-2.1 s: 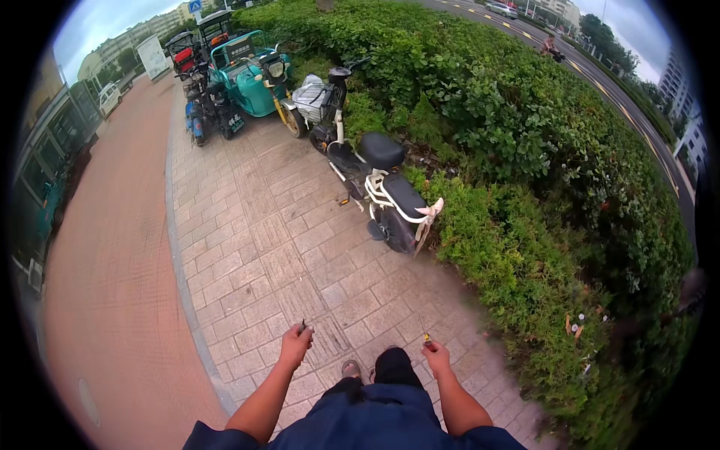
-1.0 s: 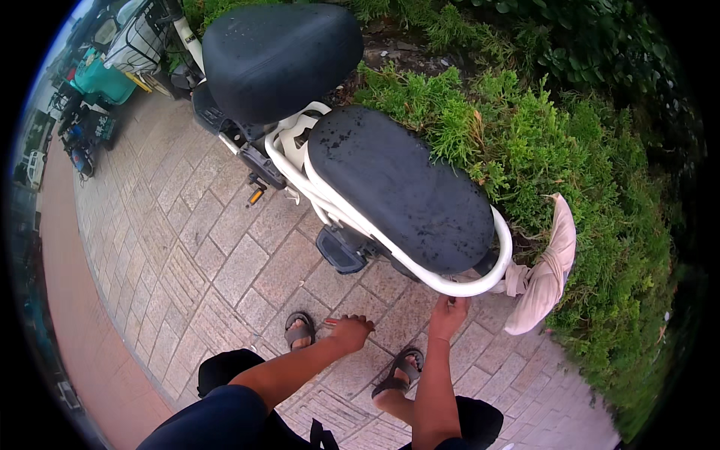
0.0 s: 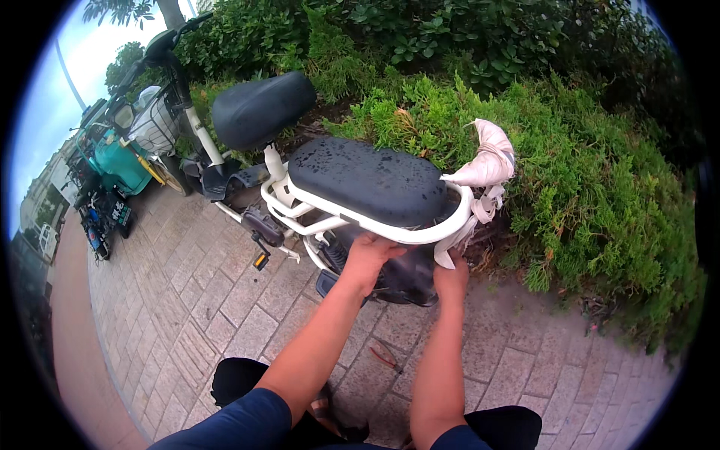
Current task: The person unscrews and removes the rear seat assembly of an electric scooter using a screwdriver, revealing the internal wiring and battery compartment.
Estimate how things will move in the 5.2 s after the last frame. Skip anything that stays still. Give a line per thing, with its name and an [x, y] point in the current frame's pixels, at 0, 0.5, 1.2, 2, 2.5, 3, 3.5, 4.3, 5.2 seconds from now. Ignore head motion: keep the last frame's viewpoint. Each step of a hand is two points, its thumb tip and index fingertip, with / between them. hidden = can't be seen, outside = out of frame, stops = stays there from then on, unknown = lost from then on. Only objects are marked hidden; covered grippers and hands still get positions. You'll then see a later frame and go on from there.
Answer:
left hand: [395, 240]/[403, 230] [393, 216]/[401, 203] [390, 207]/[410, 197] [404, 205]/[416, 198] [396, 200]/[417, 195] [397, 199]/[414, 193] [403, 203]/[411, 194] [407, 201]/[418, 194] [410, 198]/[423, 194]
right hand: [439, 254]/[442, 246] [461, 276]/[466, 268] [440, 250]/[449, 234] [448, 255]/[465, 245] [441, 264]/[462, 250] [452, 261]/[463, 255] [448, 258]/[452, 251] [435, 239]/[440, 225] [440, 243]/[443, 240]

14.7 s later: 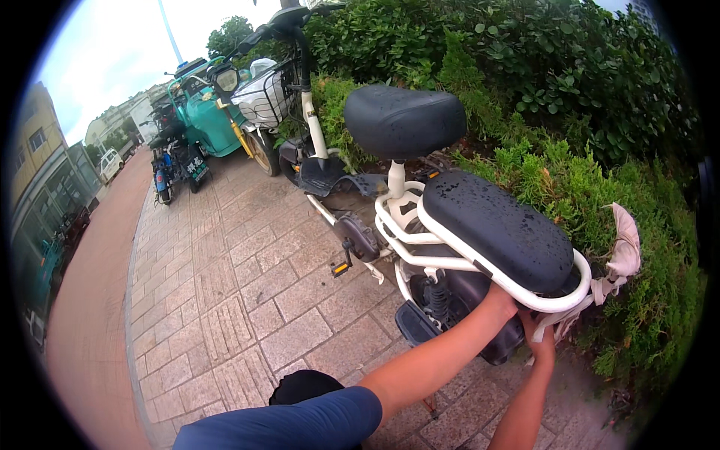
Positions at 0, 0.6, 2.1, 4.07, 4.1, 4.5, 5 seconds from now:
red-handled screwdriver with yellow ring: hidden hidden hidden hidden hidden [543, 331] [553, 364]
left hand: [518, 257]/[532, 254] [520, 259]/[532, 256] [520, 262]/[533, 261] [535, 253]/[552, 251] [531, 252]/[548, 251] [525, 245]/[543, 243] [527, 242]/[546, 241]
right hand: [524, 314]/[532, 306] [528, 314]/[536, 308] [530, 320]/[542, 307] [536, 317]/[542, 308] [533, 320]/[539, 313] [536, 354]/[548, 348] [553, 385]/[560, 376]

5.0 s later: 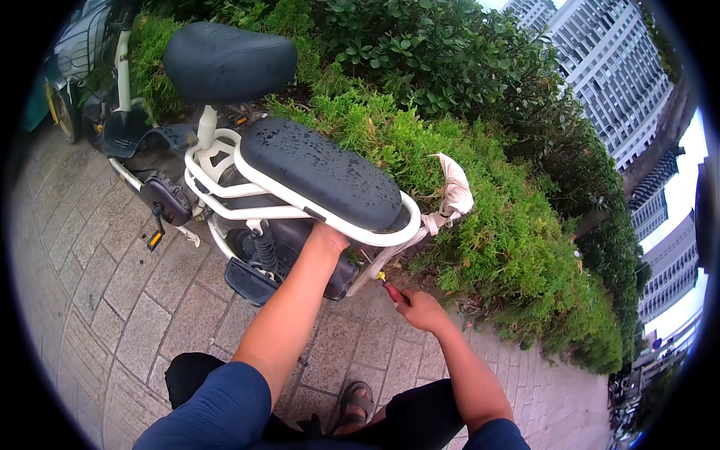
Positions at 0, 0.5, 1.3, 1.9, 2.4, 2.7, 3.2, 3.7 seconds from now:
red-handled screwdriver with yellow ring: [389, 287] [386, 294] [382, 292] [386, 319] [380, 321] [381, 322] [377, 324] [373, 323]
right hand: [399, 304]/[401, 296] [400, 311]/[402, 303] [394, 311]/[398, 305] [399, 327]/[405, 323] [395, 329]/[399, 326] [395, 329]/[399, 327] [390, 329]/[398, 328] [387, 330]/[395, 329]

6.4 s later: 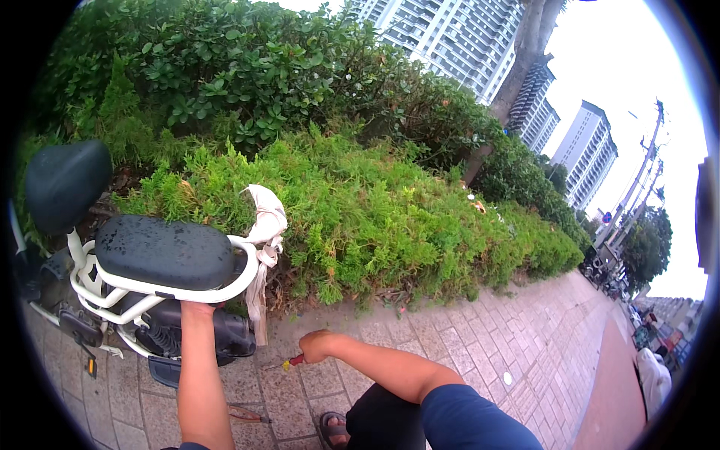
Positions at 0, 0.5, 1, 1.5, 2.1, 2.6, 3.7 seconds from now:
red-handled screwdriver with yellow ring: [294, 361] [292, 359] [291, 358] [293, 360] [292, 361] [293, 357] [153, 347]
right hand: [306, 361]/[314, 355] [305, 359]/[312, 353] [305, 358]/[312, 351] [307, 362]/[313, 354] [305, 360]/[312, 354] [305, 357]/[313, 350] [161, 286]/[166, 238]

